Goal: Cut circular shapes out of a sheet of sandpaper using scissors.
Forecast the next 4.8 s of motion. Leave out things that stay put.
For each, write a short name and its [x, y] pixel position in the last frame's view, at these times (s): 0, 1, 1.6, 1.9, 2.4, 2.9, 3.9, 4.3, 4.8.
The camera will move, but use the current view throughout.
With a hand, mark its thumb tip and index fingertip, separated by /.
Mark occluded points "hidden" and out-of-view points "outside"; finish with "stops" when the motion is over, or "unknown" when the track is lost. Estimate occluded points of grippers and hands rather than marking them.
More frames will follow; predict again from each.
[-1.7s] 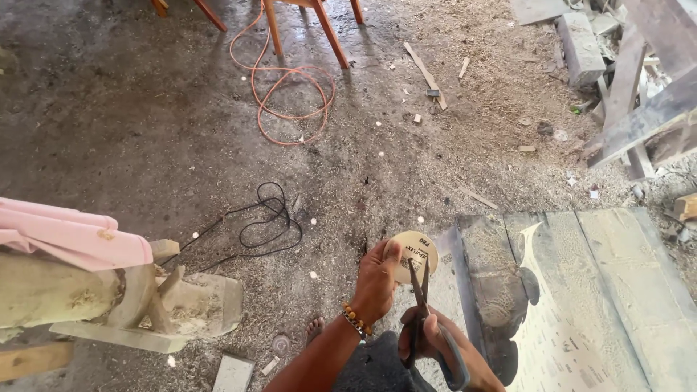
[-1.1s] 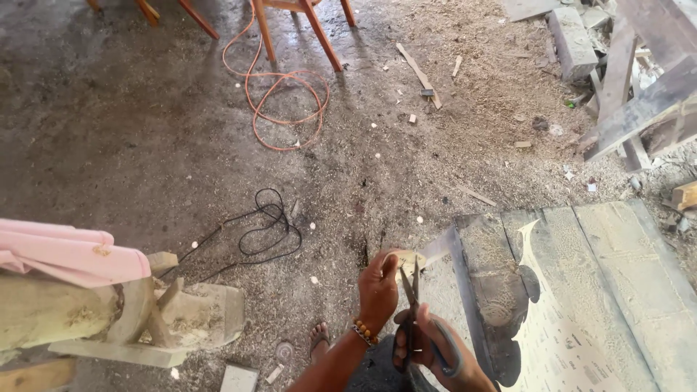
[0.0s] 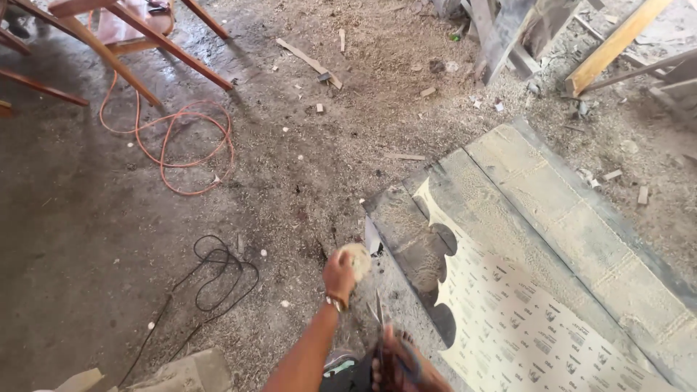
dark-handled scissors: [383, 335] [447, 250] [423, 289] [406, 340] [411, 351] [422, 357] [427, 363] [426, 367] [427, 348]
round sandpaper disc: [353, 261] [408, 270] [361, 282] [370, 281] [380, 299] [394, 308] [405, 328] [402, 331] [400, 318]
left hand: [354, 257]/[353, 255] [389, 257]/[394, 246] [348, 273]/[355, 267] [350, 278]/[358, 275] [359, 294]/[365, 297] [372, 303]/[378, 310] [387, 318]/[388, 325] [390, 313]/[386, 304] [417, 345]/[402, 317]
right hand: [390, 328]/[375, 350] [424, 272]/[429, 252] [409, 296]/[408, 281] [402, 370]/[390, 337] [411, 384]/[401, 363] outside/[413, 370] outside/[418, 374] outside/[423, 387] [412, 373]/[418, 367]

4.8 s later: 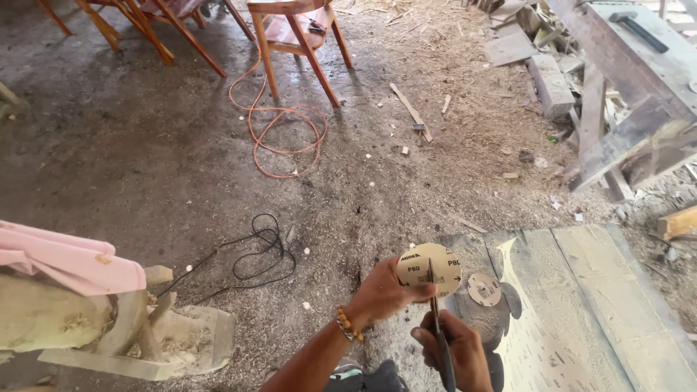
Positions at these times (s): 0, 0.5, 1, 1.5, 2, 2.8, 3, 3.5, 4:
dark-handled scissors: [437, 317] [454, 341] [487, 300] [441, 321] [437, 321] stops
round sandpaper disc: [429, 271] [413, 251] [430, 266] [429, 259] [429, 261] [430, 263] stops
left hand: [435, 293]/[430, 274] [410, 254]/[406, 238] [423, 263]/[430, 261] [422, 254]/[422, 249] [419, 255]/[420, 252] [418, 249]/[418, 257] [418, 249]/[420, 256] [417, 249]/[417, 261] [418, 251]/[422, 252]
right hand: [416, 329]/[423, 331] [418, 345]/[430, 315] [460, 306]/[462, 293] [433, 340]/[427, 323] [428, 339]/[422, 324] [418, 333]/[420, 328] [414, 337]/[420, 337] [424, 336]/[418, 333] [424, 334]/[418, 329]

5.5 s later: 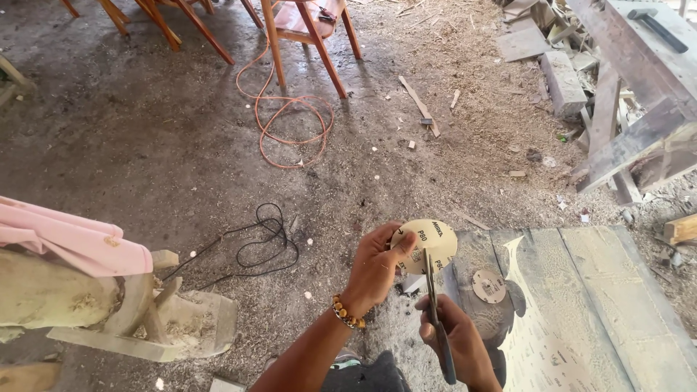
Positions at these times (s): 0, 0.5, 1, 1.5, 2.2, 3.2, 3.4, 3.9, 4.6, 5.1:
round sandpaper disc: [425, 246] [426, 255] [429, 258] [440, 253] [438, 261] [430, 258] [431, 259] [413, 243] [428, 252] [424, 253]
left hand: [413, 236]/[419, 244] [414, 242]/[421, 250] [417, 245]/[423, 255] [416, 247]/[422, 242] [418, 241]/[425, 244] [414, 244]/[423, 249] [416, 245]/[425, 250] [410, 242]/[403, 235] [417, 248]/[416, 240] [407, 243]/[411, 248]
right hand: [418, 326]/[417, 309] [417, 325]/[418, 313] [417, 322]/[419, 314] [439, 323]/[427, 312] [427, 327]/[429, 322] [424, 325]/[421, 315] [424, 325]/[424, 314] [428, 336]/[430, 323] [426, 327]/[423, 317] [423, 330]/[420, 319]

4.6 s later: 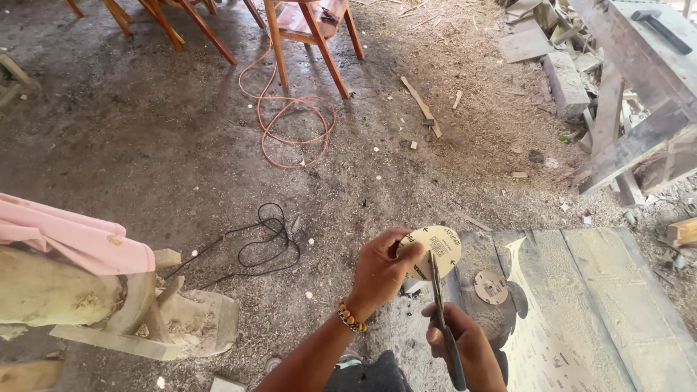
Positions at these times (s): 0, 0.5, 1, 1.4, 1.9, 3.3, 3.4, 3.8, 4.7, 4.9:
round sandpaper disc: [429, 253] [425, 254] [426, 263] [429, 266] [432, 269] [436, 281] stops
left hand: [419, 249]/[417, 241] [408, 243]/[413, 248] [410, 246]/[415, 254] [413, 250]/[419, 255] [419, 254]/[424, 260] [425, 267]/[422, 260] [428, 269]/[421, 259] [425, 267]/[421, 265] stops
right hand: [427, 328]/[423, 317] [424, 331]/[420, 319] [420, 331]/[420, 322] [420, 331]/[424, 325] [420, 334]/[428, 331] [429, 332]/[421, 317] [431, 328]/[424, 319] [430, 333]/[428, 330] stops

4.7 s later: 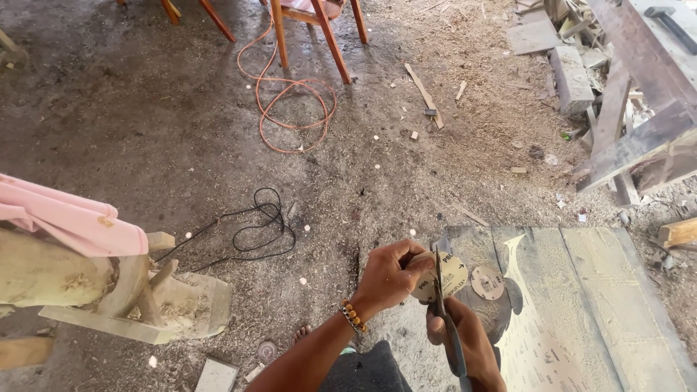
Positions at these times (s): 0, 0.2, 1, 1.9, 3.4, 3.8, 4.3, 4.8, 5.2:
dark-handled scissors: [441, 303] [440, 302] [432, 305] [434, 295] [470, 373] outside [547, 382] [602, 372] outside
round sandpaper disc: [439, 275] [439, 276] [422, 248] [430, 266] [382, 258] [431, 257] [478, 347] [572, 302] [572, 302]
round sandpaper disc: [487, 282] [487, 282] [487, 282] [487, 282] [487, 282] [487, 282] [487, 282] [467, 248] [463, 253]
left hand: [431, 264]/[428, 260] [430, 263]/[429, 260] [418, 242]/[420, 242] [419, 254]/[425, 255] [402, 244]/[396, 239] [448, 249]/[445, 247] [528, 313]/[518, 309] [461, 266]/[465, 232] [464, 252]/[456, 249]
right hand: [434, 316]/[433, 323] [431, 317]/[432, 324] [423, 323]/[415, 303] [421, 310]/[421, 308] [444, 365]/[460, 354] [465, 391]/outside [529, 368]/[530, 365] [584, 354]/[578, 363] outside

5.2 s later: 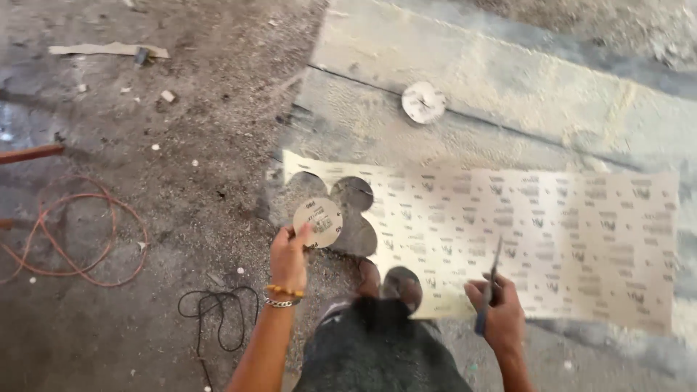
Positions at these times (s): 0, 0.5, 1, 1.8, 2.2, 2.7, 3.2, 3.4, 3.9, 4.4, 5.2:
dark-handled scissors: [490, 285] [422, 262] [393, 257] [391, 256] [390, 256] [390, 257] [392, 257] [392, 256] [423, 292] [442, 325] [404, 362]
round sandpaper disc: [318, 222] [381, 265] [374, 266] [372, 266] [372, 268] [373, 268] [375, 269] [376, 268] [397, 267] [414, 295] [420, 303]
large printed sandpaper sheet: [495, 242] [495, 242] [495, 242] [495, 242] [495, 242] [495, 242] [495, 242] [475, 255] [490, 249] [509, 258] [517, 270]
left hand: [316, 225]/[311, 224] [370, 264]/[356, 253] [366, 276]/[356, 267] [368, 274]/[357, 268] [367, 274]/[359, 269] [368, 275]/[358, 270] [370, 274]/[358, 269] [368, 271]/[357, 268] [380, 277]/[377, 271] [401, 293]/[403, 291] [415, 290]/[409, 282]
right hand: [469, 287]/[488, 275] [408, 266]/[428, 251] [386, 268]/[406, 254] [382, 266]/[399, 251] [384, 269]/[400, 252] [386, 268]/[399, 252] [386, 268]/[401, 252] [387, 269]/[402, 254] [407, 293]/[426, 288] [427, 314]/[439, 317] [401, 358]/[399, 355]

